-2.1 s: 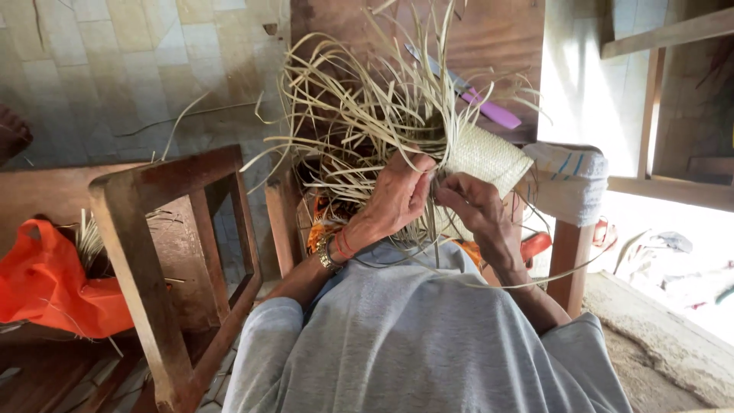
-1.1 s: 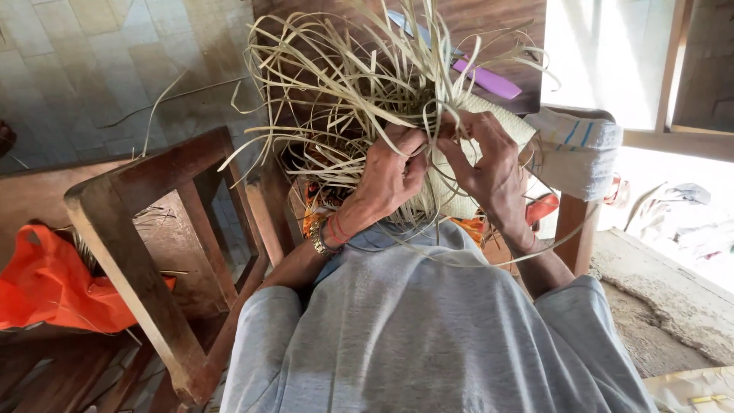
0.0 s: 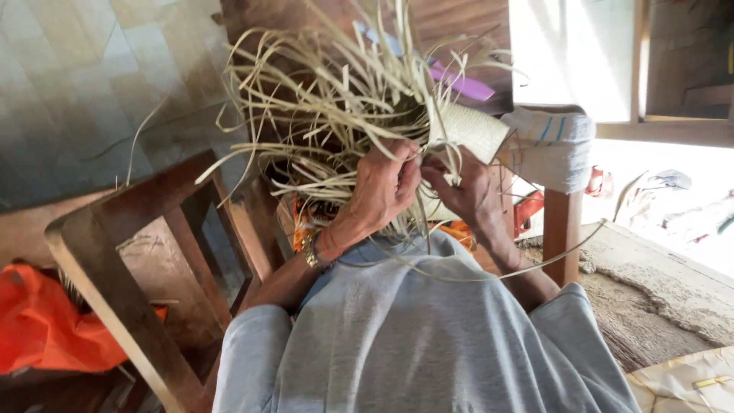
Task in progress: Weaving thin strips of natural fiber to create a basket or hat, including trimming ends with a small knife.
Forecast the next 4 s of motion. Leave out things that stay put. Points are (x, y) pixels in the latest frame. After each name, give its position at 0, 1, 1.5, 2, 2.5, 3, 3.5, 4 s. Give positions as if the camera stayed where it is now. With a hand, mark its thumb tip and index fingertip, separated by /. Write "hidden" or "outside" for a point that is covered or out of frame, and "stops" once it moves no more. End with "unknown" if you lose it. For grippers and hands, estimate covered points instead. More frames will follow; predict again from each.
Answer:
left hand: (415, 160)/(418, 162) (405, 156)/(411, 154) (408, 157)/(418, 151) (414, 151)/(420, 148) (418, 154)/(418, 151) (424, 159)/(427, 157) (419, 160)/(417, 158) (422, 147)/(428, 143)
right hand: (418, 169)/(424, 163) (448, 148)/(440, 149) (422, 154)/(428, 145) (428, 168)/(431, 172) (421, 171)/(423, 169) (438, 163)/(434, 162) (472, 158)/(456, 154) (426, 148)/(439, 148)

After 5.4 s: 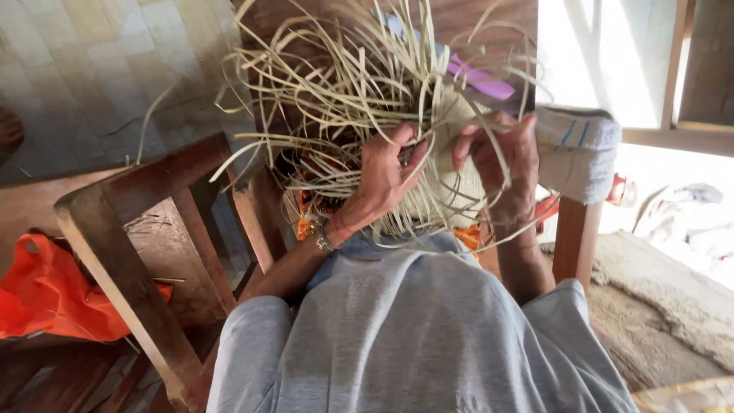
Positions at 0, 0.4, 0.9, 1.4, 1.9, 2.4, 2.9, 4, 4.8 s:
woven straw basket with loose strips: (442, 149) (440, 136) (449, 136) (453, 143) (451, 145) (441, 145) (450, 150) (451, 152) (457, 154)
small knife with purple handle: (451, 62) (451, 62) (451, 62) (451, 62) (451, 62) (451, 62) (451, 62) (523, 92) (495, 155)
left hand: (422, 143)/(423, 141) (424, 137)/(421, 137) (427, 134)/(421, 136) (429, 136)/(422, 134) (427, 140)/(424, 142) (417, 131)/(416, 135) (427, 127)/(422, 143) (437, 134)/(436, 133) (457, 132)/(454, 140)
right hand: (541, 123)/(470, 130) (526, 119)/(493, 130) (526, 124)/(497, 132) (537, 145)/(516, 151) (442, 152)/(439, 138) (427, 157)/(435, 149) (509, 215)/(504, 219) (527, 100)/(532, 104) (476, 159)/(483, 158)

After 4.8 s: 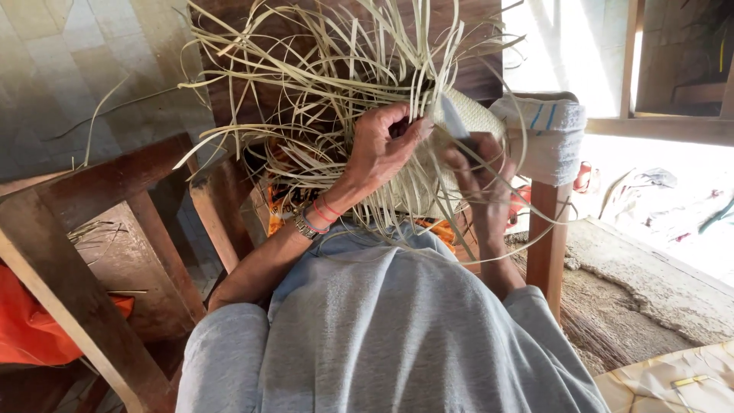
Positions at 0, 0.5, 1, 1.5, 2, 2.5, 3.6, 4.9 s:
woven straw basket with loose strips: (430, 143) (432, 139) (436, 139) (435, 130) (432, 130) (428, 136) (418, 131) (409, 143)
small knife with purple handle: (468, 143) (455, 133) (465, 141) (467, 161) (445, 146) (452, 132) (414, 142) (448, 143)
left hand: (429, 121)/(426, 129) (429, 123)/(431, 128) (428, 127)/(429, 134) (415, 133)/(408, 134) (428, 148)/(425, 158) (431, 154)/(422, 149) (389, 162)/(383, 173) (289, 137)/(292, 152)
right hand: (449, 149)/(456, 148) (440, 124)/(441, 139) (452, 140)/(453, 165) (448, 158)/(460, 169) (435, 145)/(448, 171) (453, 135)/(457, 162) (420, 150)/(429, 171) (454, 142)/(455, 170)

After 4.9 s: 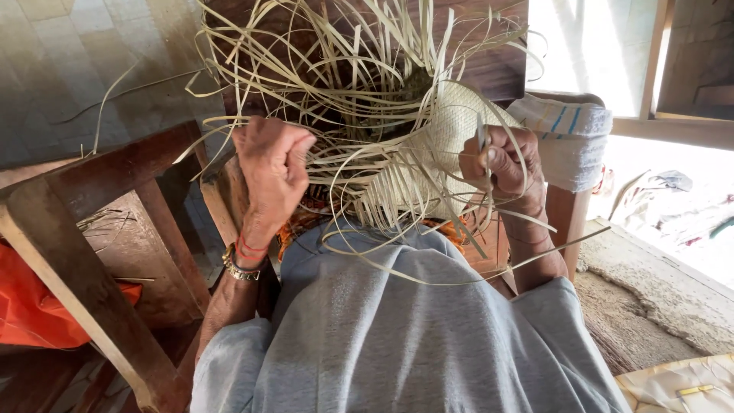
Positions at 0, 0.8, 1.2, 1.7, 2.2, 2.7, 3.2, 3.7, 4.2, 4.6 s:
small knife with purple handle: (484, 155) (563, 169) (532, 126) (514, 88) (507, 55) (471, 44) stops
left hand: (305, 133)/(308, 149) (218, 107)/(226, 111) (364, 118)/(343, 109) (331, 110)/(324, 100) (293, 88)/(274, 74) (389, 130)/(383, 137) (388, 137)/(389, 138) (390, 135)/(390, 140) (393, 139)/(396, 139) (390, 139)/(403, 138)
right hand: (479, 145)/(477, 174) (555, 172)/(538, 190) (511, 123)/(515, 127) (475, 51)/(473, 57) (464, 30)/(454, 32) (473, 33)/(485, 46) (419, 126)/(428, 120) (462, 147)/(447, 113) (442, 130)/(445, 130) (413, 146)/(415, 146)

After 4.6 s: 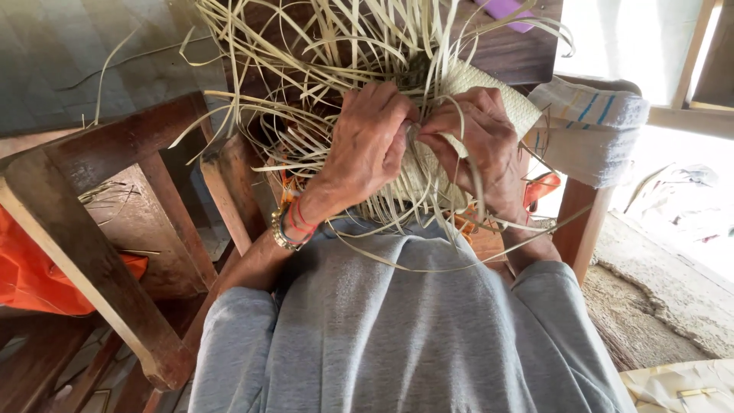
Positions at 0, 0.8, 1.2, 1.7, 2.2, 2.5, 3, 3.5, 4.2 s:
woven straw basket with loose strips: (445, 120) (456, 124) (459, 127) (464, 128) (466, 130) (467, 132) (469, 153) (454, 139) (460, 133)
left hand: (397, 121)/(411, 121) (417, 117)/(421, 125) (422, 132)/(429, 145) (433, 138)/(434, 154) (432, 141)/(438, 148) (432, 142)/(441, 143) (439, 145)/(442, 155) (421, 130)/(431, 132) (433, 130)/(441, 134)
right hand: (420, 132)/(423, 132) (435, 154)/(432, 151) (426, 161)/(430, 159) (436, 159)/(439, 156) (446, 175)/(440, 166) (450, 175)/(445, 178) (497, 124)/(483, 131) (448, 121)/(450, 107) (440, 154)/(450, 156)

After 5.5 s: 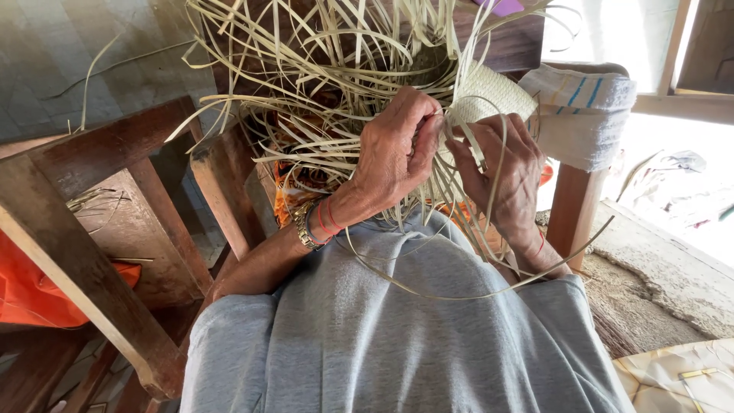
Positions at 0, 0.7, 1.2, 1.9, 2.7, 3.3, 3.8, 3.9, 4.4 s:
left hand: (434, 112)/(434, 122) (433, 112)/(434, 119) (436, 112)/(436, 119) (435, 112)/(438, 116) (435, 111)/(435, 115) (439, 112)/(435, 120) (439, 112)/(436, 118) (440, 114)/(439, 120) (443, 125)/(440, 127)
right hand: (450, 135)/(455, 132) (475, 124)/(467, 131) (455, 128)/(462, 117) (452, 127)/(457, 123) (463, 128)/(466, 134) (470, 115)/(475, 112) (460, 131)/(466, 124) (458, 135)/(467, 129) (466, 123)/(464, 138)

